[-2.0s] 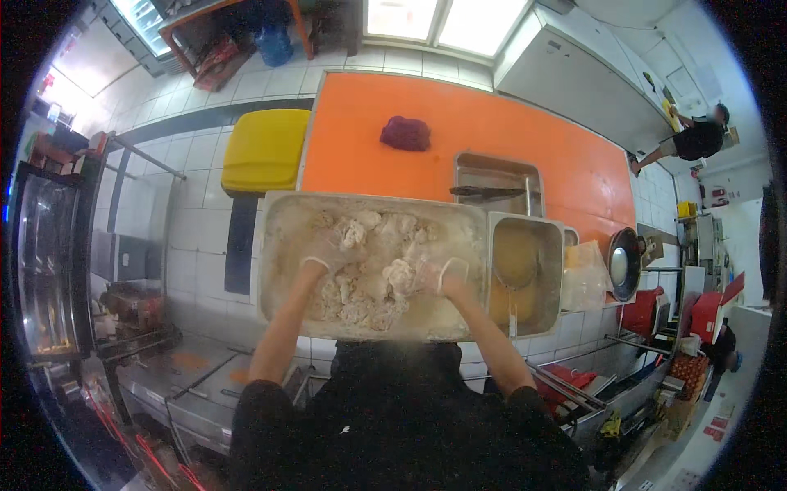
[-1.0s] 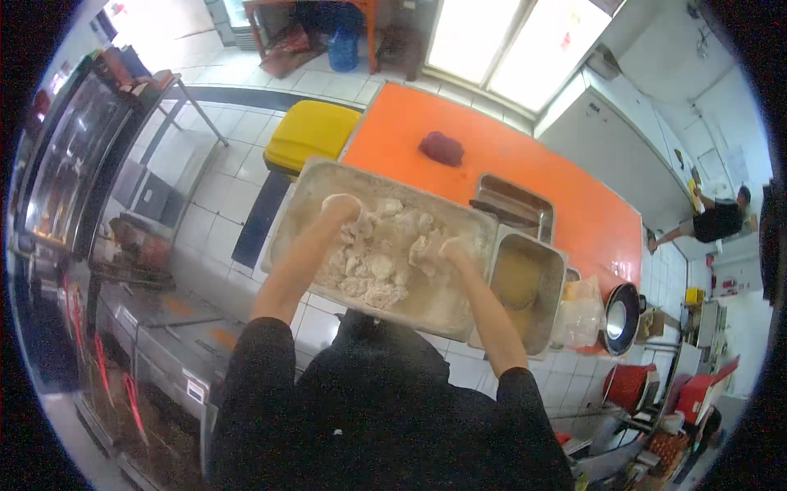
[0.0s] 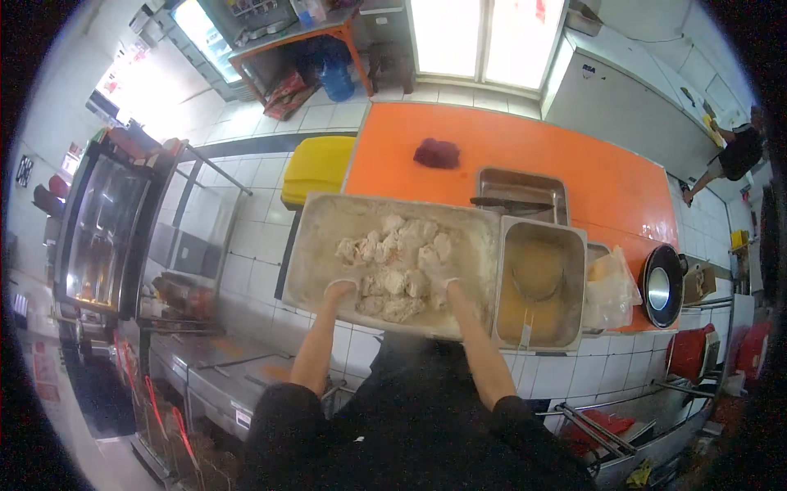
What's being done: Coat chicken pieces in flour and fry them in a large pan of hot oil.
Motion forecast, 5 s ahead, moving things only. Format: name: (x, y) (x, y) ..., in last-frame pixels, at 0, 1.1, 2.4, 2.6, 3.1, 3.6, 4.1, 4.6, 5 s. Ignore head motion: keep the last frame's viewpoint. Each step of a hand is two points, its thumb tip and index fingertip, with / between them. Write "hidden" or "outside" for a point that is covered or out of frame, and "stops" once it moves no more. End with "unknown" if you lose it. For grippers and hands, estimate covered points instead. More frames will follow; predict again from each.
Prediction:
heap of floured chicken pieces: (393, 268) (412, 268) (397, 282) (395, 279) (404, 277) (384, 274) (403, 274) (403, 270) (404, 262)
left hand: (352, 277)/(354, 272) (394, 245)/(404, 242) (354, 264)/(348, 251) (374, 260)/(378, 263) (403, 229)/(397, 241) (363, 247)/(367, 249) (356, 254)/(351, 252) (359, 255)/(356, 250) (369, 238)/(374, 227)
right hand: (424, 263)/(440, 261) (433, 246)/(425, 247) (424, 288)/(426, 290) (412, 278)/(410, 279) (437, 236)/(455, 238) (412, 220)/(410, 229) (454, 244)/(467, 252) (442, 267)/(454, 256) (359, 275)/(359, 261)

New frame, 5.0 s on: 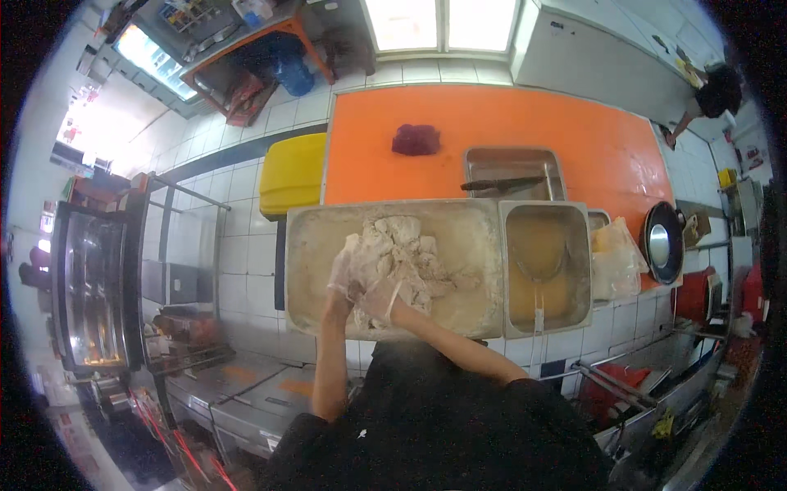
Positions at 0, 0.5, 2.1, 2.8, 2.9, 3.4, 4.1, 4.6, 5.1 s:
flour-coated chicken piece: hidden hidden hidden hidden hidden (350, 249) (369, 250) (360, 241) (412, 233)
flour-coated chicken piece: hidden hidden hidden hidden hidden (412, 290) (421, 263) (424, 255) (432, 261)
left hand: (354, 250)/(356, 235) (345, 258)/(340, 251) (370, 288)/(365, 274) (355, 250)/(352, 238) (368, 248)/(365, 235) (355, 246)/(350, 242) (371, 259)/(361, 239) (364, 244)/(363, 232) (402, 236)/(392, 234)
right hand: (353, 292)/(349, 276) (410, 243)/(429, 233) (412, 290)/(407, 282) (436, 261)/(447, 238) (434, 258)/(443, 241) (424, 292)/(431, 282) (427, 271)/(419, 252) (406, 248)/(406, 225) (432, 260)/(435, 244)

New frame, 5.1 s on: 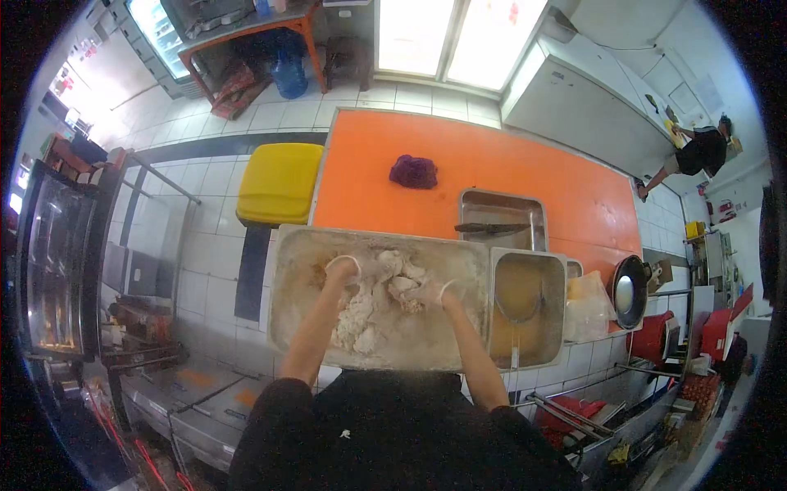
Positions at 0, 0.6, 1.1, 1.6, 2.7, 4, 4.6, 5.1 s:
flour-coated chicken piece: (385, 263) (370, 247) (337, 264) hidden outside hidden hidden hidden
flour-coated chicken piece: (406, 292) (427, 289) (414, 291) hidden hidden outside hidden hidden
left hand: (375, 265)/(364, 262) (359, 243)/(355, 239) (374, 285)/(366, 275) (360, 278)/(355, 276) outside unknown
right hand: (406, 292)/(408, 275) (430, 283)/(427, 270) (416, 301)/(414, 283) (379, 269)/(382, 258) outside unknown

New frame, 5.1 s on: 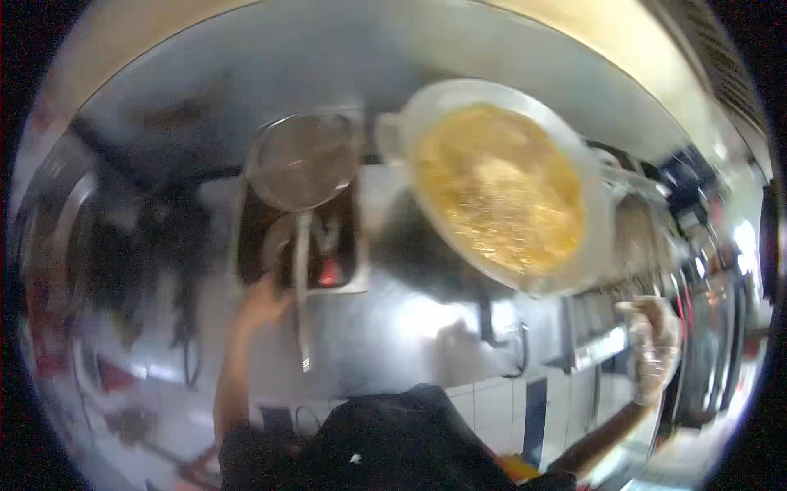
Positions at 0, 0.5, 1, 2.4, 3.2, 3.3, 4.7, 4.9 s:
small wire-handled mesh strainer: hidden (247, 155) (490, 136) (556, 216) (474, 138) (477, 155) (520, 186) (525, 189)
left hand: (289, 288)/(280, 273) (233, 257)/(233, 235) (439, 156)/(438, 150) (509, 211)/(512, 212) (437, 147)/(435, 151) (447, 163)/(444, 166) (479, 183)/(479, 185) (486, 186)/(484, 184)
right hand: (638, 315)/(642, 300) (555, 425)/(550, 426) (541, 446)/(536, 447) (536, 449)/(532, 449) (530, 452)/(527, 453) (527, 456)/(524, 456) (531, 452)/(527, 452) (532, 451)/(529, 451)

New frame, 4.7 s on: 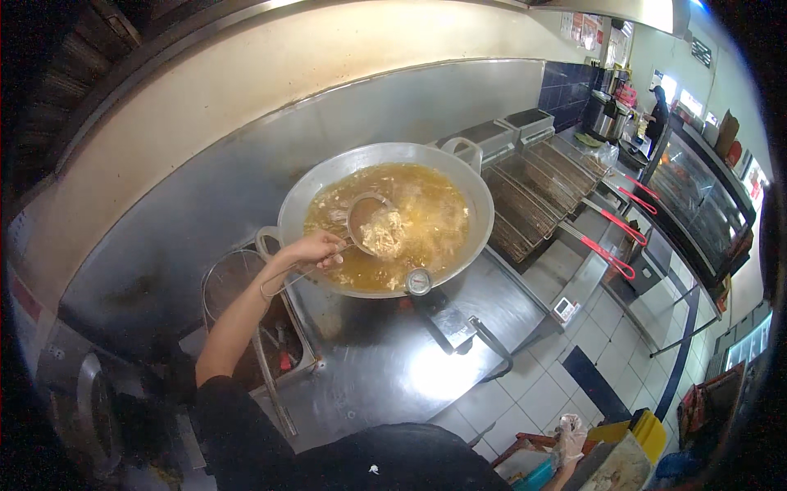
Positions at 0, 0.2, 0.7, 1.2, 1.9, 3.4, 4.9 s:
small wire-handled mesh strainer: (374, 225) (377, 225) (374, 232) (372, 229) (379, 221) (368, 245) (406, 240)
left hand: (340, 244)/(346, 244) (344, 243)/(347, 242) (336, 252)/(341, 247) (327, 254)/(338, 245) (330, 248)/(344, 241) (328, 260)/(340, 260) (380, 260)/(385, 263)
right hand: (564, 416)/(562, 419) (563, 415)/(562, 417) (582, 359)/(582, 360) (561, 361)/(561, 362) (556, 365)/(555, 367) (327, 310)/(313, 319) (336, 292)/(318, 299)

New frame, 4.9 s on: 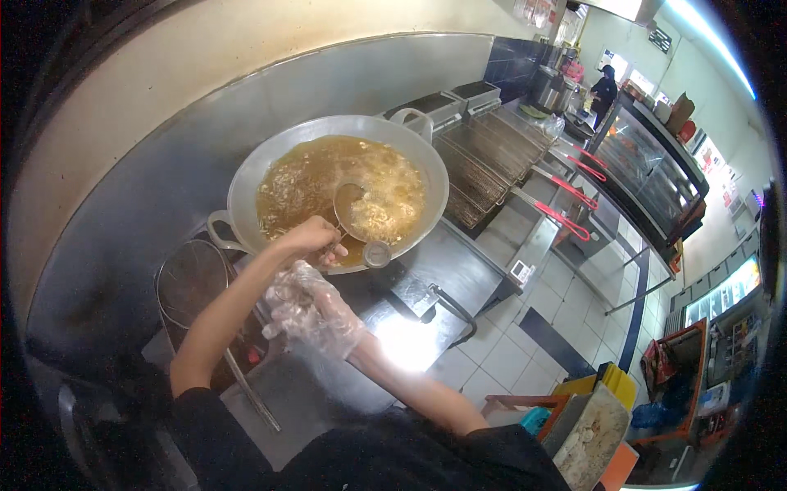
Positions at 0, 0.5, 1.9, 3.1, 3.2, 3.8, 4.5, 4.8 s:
red-handled metal tongs: (252, 350) (252, 350) (176, 322) (350, 202) (350, 201) (350, 179) (353, 168) (261, 191)
left hand: (336, 236)/(340, 238) (237, 220)/(239, 205) (173, 352)/(173, 364) (323, 217)/(325, 204) (322, 216)/(324, 203) (314, 205)/(323, 180) (314, 195)/(324, 170) (233, 236)/(227, 210)
right hand: (301, 272)/(282, 283) (342, 274)/(342, 278) (329, 318)/(328, 308) (322, 318)/(325, 308) (322, 318)/(325, 308) (325, 317)/(329, 303) (330, 312)/(330, 303) (338, 312)/(336, 302)

